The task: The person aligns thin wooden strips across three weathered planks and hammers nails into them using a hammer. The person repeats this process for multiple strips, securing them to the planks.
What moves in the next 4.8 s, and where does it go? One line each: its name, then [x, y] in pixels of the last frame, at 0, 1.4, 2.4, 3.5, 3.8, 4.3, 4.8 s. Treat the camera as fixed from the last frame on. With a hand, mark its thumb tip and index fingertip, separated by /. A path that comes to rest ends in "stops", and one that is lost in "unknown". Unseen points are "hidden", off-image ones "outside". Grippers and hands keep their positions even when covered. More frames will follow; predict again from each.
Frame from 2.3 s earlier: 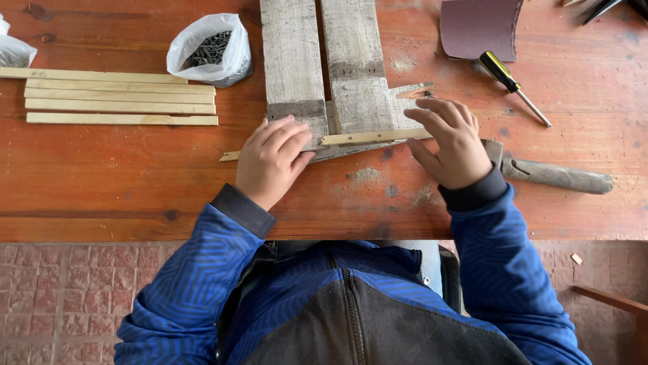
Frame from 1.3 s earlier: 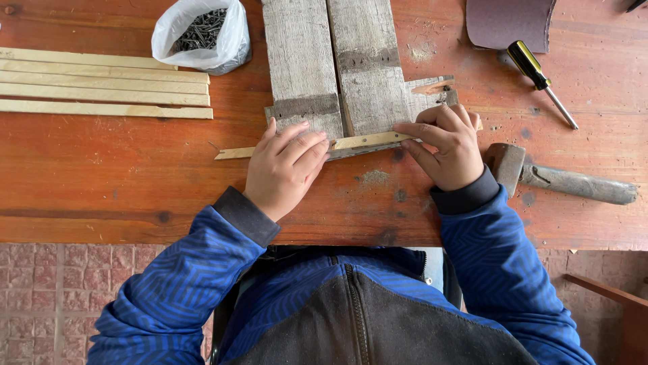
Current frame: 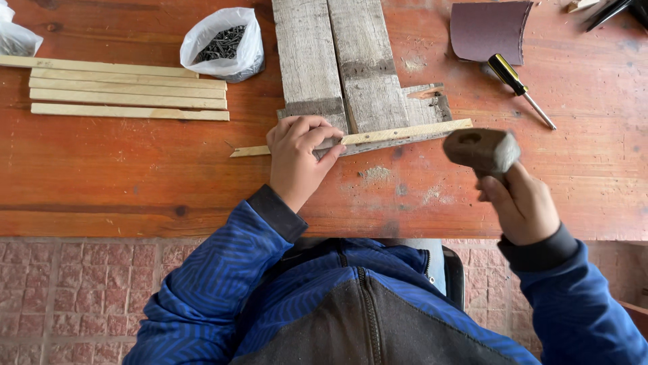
short sledge hammer with wooden handle: [490, 164] [402, 103] [460, 114] stops
weathered grey plank with dark band: [307, 59] [307, 59] [307, 59] [307, 59] [313, 64] [304, 72] [308, 77]
left hand: [342, 147]/[340, 139] [330, 163]/[320, 105] [328, 149]/[335, 137] [308, 95]/[301, 77] [303, 65]/[286, 39] [280, 75]/[286, 55] [287, 96]/[303, 70]
right hand: [486, 182]/[491, 180] [396, 135]/[406, 108] [447, 134]/[464, 135] [448, 136]/[464, 138] [446, 137]/[463, 137] [446, 136]/[463, 135] [443, 137]/[456, 135]

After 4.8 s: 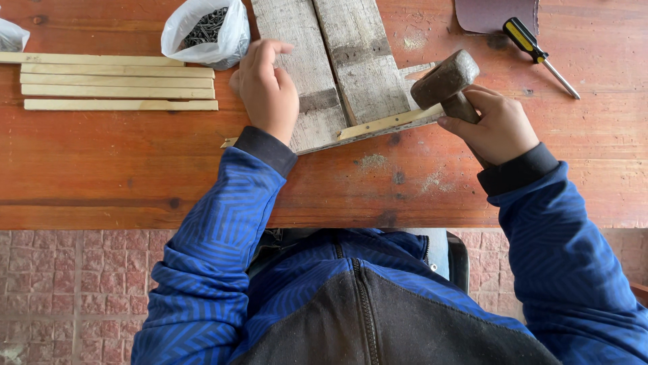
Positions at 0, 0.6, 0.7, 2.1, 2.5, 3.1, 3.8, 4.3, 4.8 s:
short sledge hammer with wooden handle: [455, 98] [444, 100] [443, 99] [363, 133] [400, 139] [551, 117] [545, 129] stops
thin pale wooden strip with nails: [399, 120] [399, 120] [399, 120] [425, 112] [388, 124] [404, 117] [406, 124] [408, 134] [408, 134]
weathered plank with splintered end: [408, 86] [408, 86] [408, 86] [408, 86] [408, 86] [408, 86] [417, 102] [418, 96] [418, 96]
left hand: [273, 81]/[287, 53] [271, 74]/[289, 72] [279, 78]/[295, 80] [338, 141]/[331, 134] [337, 137]/[327, 130] [321, 162]/[290, 106] [310, 161]/[274, 80] [272, 79]/[258, 62] [273, 66]/[252, 38]
right hand: [442, 120]/[456, 118] [438, 122]/[459, 123] [437, 122]/[461, 124] [387, 147]/[399, 136] [414, 140]/[421, 144] [535, 129]/[562, 117] [398, 136]/[400, 68] [366, 40]/[379, 21] [375, 44]/[382, 22]

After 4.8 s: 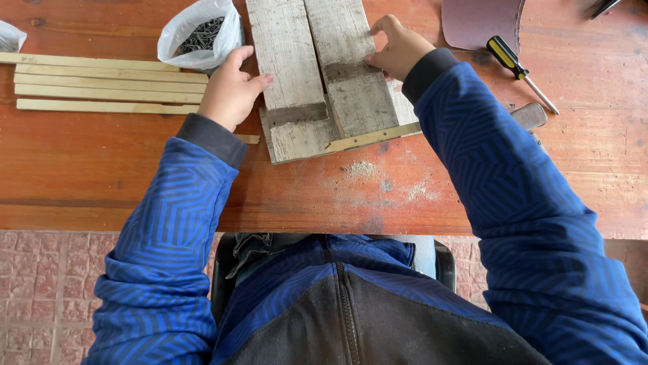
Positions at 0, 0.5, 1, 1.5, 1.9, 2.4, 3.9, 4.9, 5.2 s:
thin pale wooden strip with nails: [390, 133] [390, 133] [390, 133] [387, 152] [390, 141] [392, 135] [398, 128] [399, 132] [397, 134]
weathered grey plank with dark band: [290, 69] [293, 81] [297, 89] [294, 86] [294, 92] [295, 93] [290, 79] [288, 78] [288, 73]
weathered grey plank with dark band: [348, 61] [352, 72] [352, 77] [356, 77] [357, 81] [357, 83] [353, 68] [352, 68] [344, 57]
weathered plank with splintered end: [401, 103] [401, 103] [401, 103] [401, 103] [401, 103] [409, 99] [413, 85] [414, 89] [411, 91]
left hand: [270, 75]/[250, 48] [275, 89]/[256, 64] [282, 106]/[262, 78] [323, 172]/[320, 128] [331, 182]/[324, 127] [329, 175]/[324, 127] [325, 166]/[326, 123] [336, 165]/[339, 129] [342, 160]/[343, 141]
right hand: [369, 57]/[376, 36] [374, 65]/[381, 43] [376, 80]/[382, 52] [371, 173]/[357, 140] [369, 166]/[358, 147] [365, 161]/[356, 144] [371, 149]/[374, 115] [372, 151]/[370, 125] [373, 150]/[369, 126]

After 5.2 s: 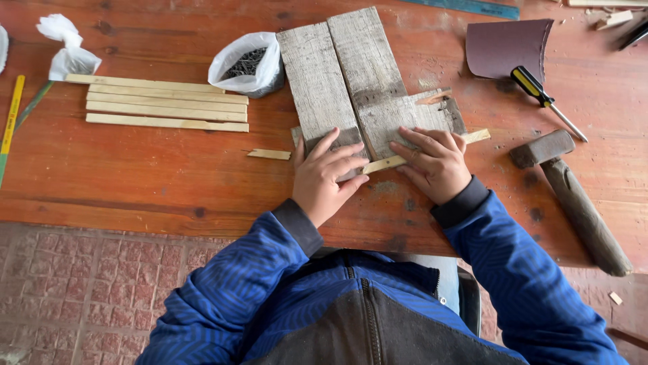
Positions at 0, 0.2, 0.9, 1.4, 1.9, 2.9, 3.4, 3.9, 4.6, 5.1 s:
short sledge hammer with wooden handle: [563, 187] [563, 187] [555, 159] [475, 176] [395, 164] [383, 165] [385, 165] [408, 147] [408, 146] [376, 163]
left hand: [366, 177]/[368, 159] [367, 173]/[366, 163] [366, 173]/[360, 170] [363, 173]/[356, 170] [363, 173]/[355, 170] [361, 178]/[350, 166] [366, 124]/[389, 99] stops
right hand: [396, 168]/[392, 146] [398, 168]/[393, 146] [541, 173]/[567, 165] [460, 185]/[466, 193] [389, 183]/[414, 175] [381, 183]/[405, 173] [382, 182]/[393, 163] [399, 171]/[414, 165] [401, 175]/[426, 175] [371, 182]/[390, 161]

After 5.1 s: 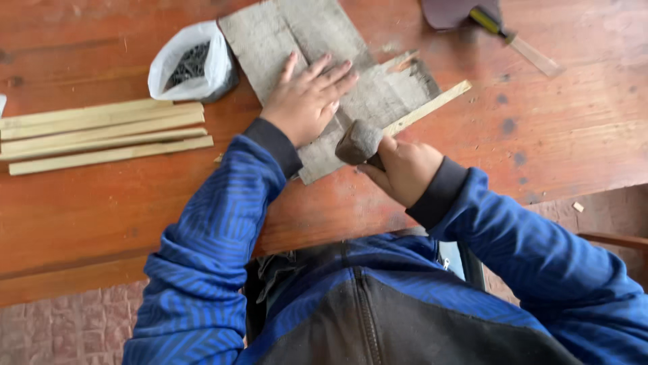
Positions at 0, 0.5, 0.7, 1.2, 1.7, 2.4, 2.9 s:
short sledge hammer with wooden handle: [364, 147] [422, 104] [412, 113] [489, 120] [536, 121] [579, 132] [579, 132]
left hand: [338, 101]/[359, 73] [337, 103]/[358, 74] [337, 102]/[357, 74] [354, 169]/[358, 136] [340, 166]/[354, 139] [344, 162]/[350, 132] [337, 162]/[341, 131]
right hand: [360, 166]/[374, 140] [410, 136]/[418, 120] [402, 145]/[408, 123] [474, 140]/[495, 119] [507, 131]/[532, 112] [457, 108]/[463, 77] [419, 118]/[416, 104]

